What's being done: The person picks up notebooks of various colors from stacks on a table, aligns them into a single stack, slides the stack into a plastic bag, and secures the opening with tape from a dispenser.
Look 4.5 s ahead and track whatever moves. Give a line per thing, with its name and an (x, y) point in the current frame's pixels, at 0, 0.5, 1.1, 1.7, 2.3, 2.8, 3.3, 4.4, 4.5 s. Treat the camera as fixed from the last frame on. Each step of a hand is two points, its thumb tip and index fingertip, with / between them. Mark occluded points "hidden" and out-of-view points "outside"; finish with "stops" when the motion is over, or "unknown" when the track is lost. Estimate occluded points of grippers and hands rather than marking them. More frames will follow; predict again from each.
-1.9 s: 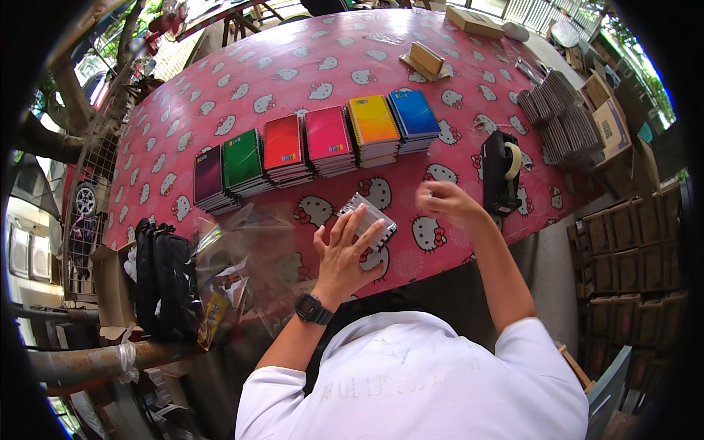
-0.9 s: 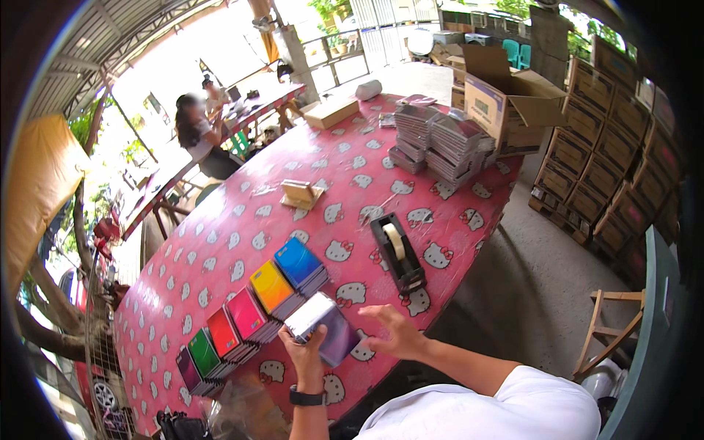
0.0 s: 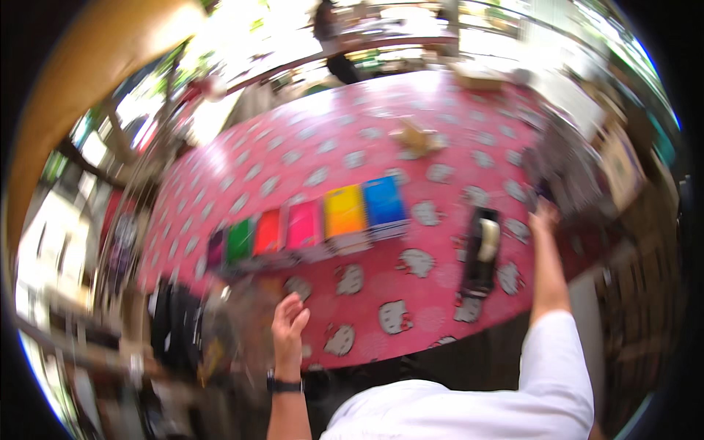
plastic-wrapped notebook bundle with purple cover: (539, 192) (530, 207) stops
clear plastic wrapping sheet: hidden (245, 335) (282, 298) (358, 289) (361, 294) (325, 313) (336, 305) (328, 306) (319, 306)
clear plastic wrapping sheet: hidden (227, 337) (268, 303) (325, 291) (233, 326) (179, 301) (208, 288) (208, 282) (208, 282)
left hand: (304, 312)/(295, 296) (211, 354)/(211, 354) (266, 321)/(269, 313) (322, 297)/(329, 295) (209, 318)/(214, 326) (208, 314)/(210, 310) (226, 295)/(218, 285) (337, 342)/(333, 315) (336, 342)/(333, 315)
right hand: (531, 213)/(542, 196) (305, 323)/(300, 322) (301, 297)/(298, 293) (373, 290)/(377, 289) (436, 268)/(440, 266) (337, 327)/(330, 300) (341, 317)/(338, 290) (389, 288)/(399, 267) (395, 282)/(406, 263)

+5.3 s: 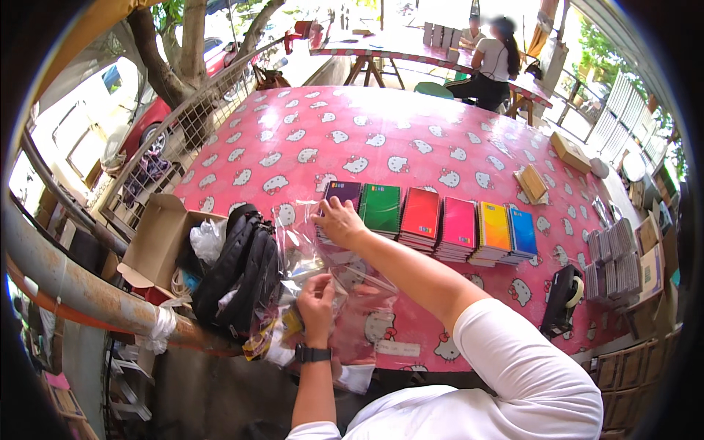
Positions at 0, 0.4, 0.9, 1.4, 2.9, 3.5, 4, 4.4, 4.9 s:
purple spiral notebook: (342, 198) (325, 208) (446, 329) (438, 340) (436, 351) stops
green spiral notebook: (380, 207) (380, 207) (383, 199) (448, 292) (438, 333) (445, 318) (446, 320) (437, 341) (438, 341)
red spiral notebook: (420, 212) (420, 212) (420, 212) (420, 212) (449, 293) (441, 199) (465, 241) (449, 312) (451, 309)
left hand: (331, 282)/(327, 273) (321, 271)/(289, 249) (444, 329)/(438, 320) (432, 313)/(430, 315) (419, 304)/(423, 318) (436, 317)/(430, 314) (420, 301)/(424, 318) (444, 320)/(434, 312) (439, 316)/(427, 318)
right hand: (326, 230)/(317, 215) (339, 221)/(334, 213) (360, 225)/(357, 218) (468, 271)/(462, 263) (469, 311)/(478, 298) (473, 208)/(481, 193) (470, 256)/(476, 239) (432, 265)/(437, 237) (450, 241)/(449, 227)

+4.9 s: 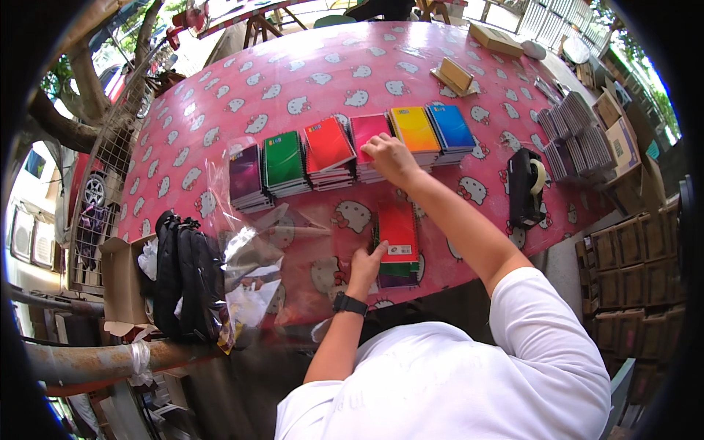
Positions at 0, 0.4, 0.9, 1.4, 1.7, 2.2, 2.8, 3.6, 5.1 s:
green spiral notebook: (397, 268) (392, 271) (415, 269) (414, 266) (412, 266) hidden hidden hidden hidden
red spiral notebook: (397, 231) (395, 234) (417, 238) (414, 232) (412, 234) hidden hidden hidden hidden
pink spiral notebook: (371, 134) (386, 153) (392, 242) (391, 240) (387, 242) (378, 232) (374, 235) hidden hidden
yellow spiral notebook: (415, 129) (415, 129) (411, 123) (411, 124) (414, 134) (403, 248) (400, 249) hidden hidden
blue spiral notebook: (451, 126) (451, 126) (451, 126) (451, 126) (451, 126) (449, 121) (453, 193) (404, 244) (408, 228)
left hand: (387, 241)/(379, 247) (374, 238)/(376, 240) (388, 250)/(382, 239) (384, 249)/(381, 240) (377, 246)/(377, 239) (386, 252)/(380, 243) (385, 249)/(379, 242) (401, 249)/(377, 203) (396, 235)/(381, 227)
right hand: (370, 161)/(363, 147) (385, 155)/(382, 142) (409, 153)/(398, 137) (405, 151)/(398, 145) (436, 138)/(426, 128) (436, 154)/(427, 138) (465, 175)/(454, 169) (404, 247)/(409, 194) (440, 244)/(437, 234)

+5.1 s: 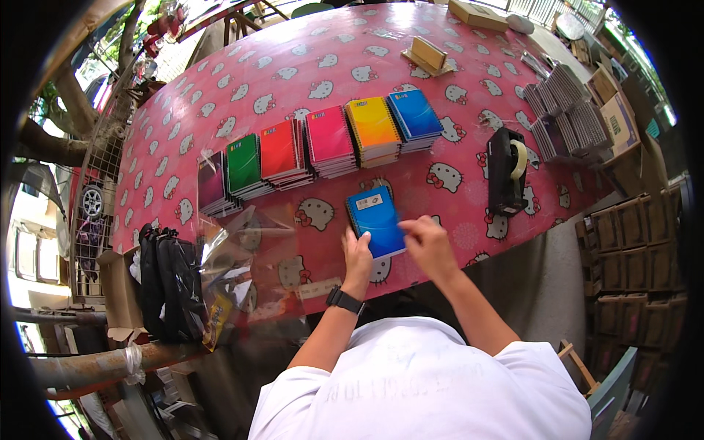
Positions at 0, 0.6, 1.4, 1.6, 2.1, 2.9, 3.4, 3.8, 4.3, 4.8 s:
blue spiral notebook: (375, 222) (365, 223) (359, 225) (353, 228) (351, 230) (344, 225) (360, 215) (366, 217) (386, 222) (373, 225)
left hand: (363, 230)/(351, 221) (380, 232)/(349, 213) (358, 228)/(348, 215) (353, 227)/(348, 215) (324, 236)/(304, 224) (350, 235)/(350, 217) (368, 240)/(362, 206) (379, 240)/(375, 202) stops
right hand: (408, 238)/(404, 228) (397, 234)/(405, 214) (389, 228)/(386, 201) (377, 234)/(376, 201) (370, 243)/(373, 203) (368, 217)/(371, 216) (374, 256)/(370, 201) (382, 271)/(393, 205) (523, 187)/(533, 181) (380, 217)/(391, 205)

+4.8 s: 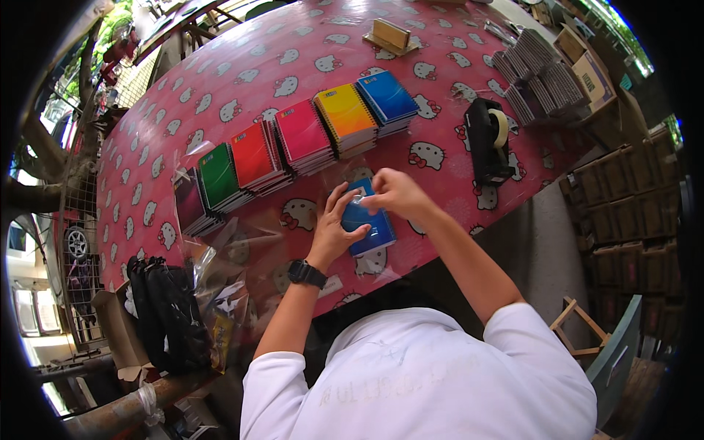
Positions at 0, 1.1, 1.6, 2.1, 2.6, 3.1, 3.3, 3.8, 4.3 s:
clear plastic wrapping sheet: (365, 218) (377, 211) (364, 203) (366, 205) stops
stack of assorted-color notebooks: (365, 220) (378, 214) (364, 209) (366, 210) (371, 210) stops
left hand: (367, 229)/(357, 191) (372, 242)/(356, 198) (368, 245)/(368, 236) (358, 254)/(372, 215) (356, 259)/(375, 219) (364, 256)/(380, 220) (365, 254)/(381, 219) (366, 257)/(380, 220) (377, 244)/(372, 212)
right hand: (366, 207)/(376, 192) (412, 223)/(409, 188) (416, 222)/(387, 217) (419, 231)/(378, 231) (400, 222)/(371, 203) (504, 154)/(504, 158) (505, 158)/(503, 163) (404, 193)/(405, 196) (409, 229)/(402, 210)

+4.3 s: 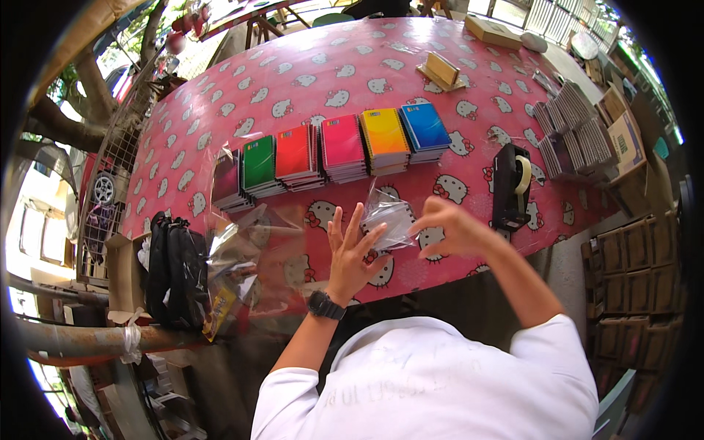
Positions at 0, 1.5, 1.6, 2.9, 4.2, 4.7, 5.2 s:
clear plastic wrapping sheet: (387, 219) (384, 230) (385, 230) (384, 240) (411, 203) (396, 211) (394, 213)
stack of assorted-color notebooks: (388, 223) (384, 233) (384, 233) (383, 243) (409, 213) (397, 224) (393, 221)
left hand: (385, 258)/(387, 227) (380, 224)/(364, 195) (382, 231)/(366, 201) (390, 271)/(397, 235) (391, 249)/(372, 198) (389, 207)/(373, 171) (395, 261)/(361, 208)
right hand: (417, 249)/(414, 230) (385, 222)/(396, 222) (387, 221)/(396, 222) (414, 218)/(417, 221) (431, 242)/(428, 209) (411, 203)/(414, 180) (427, 246)/(438, 200)

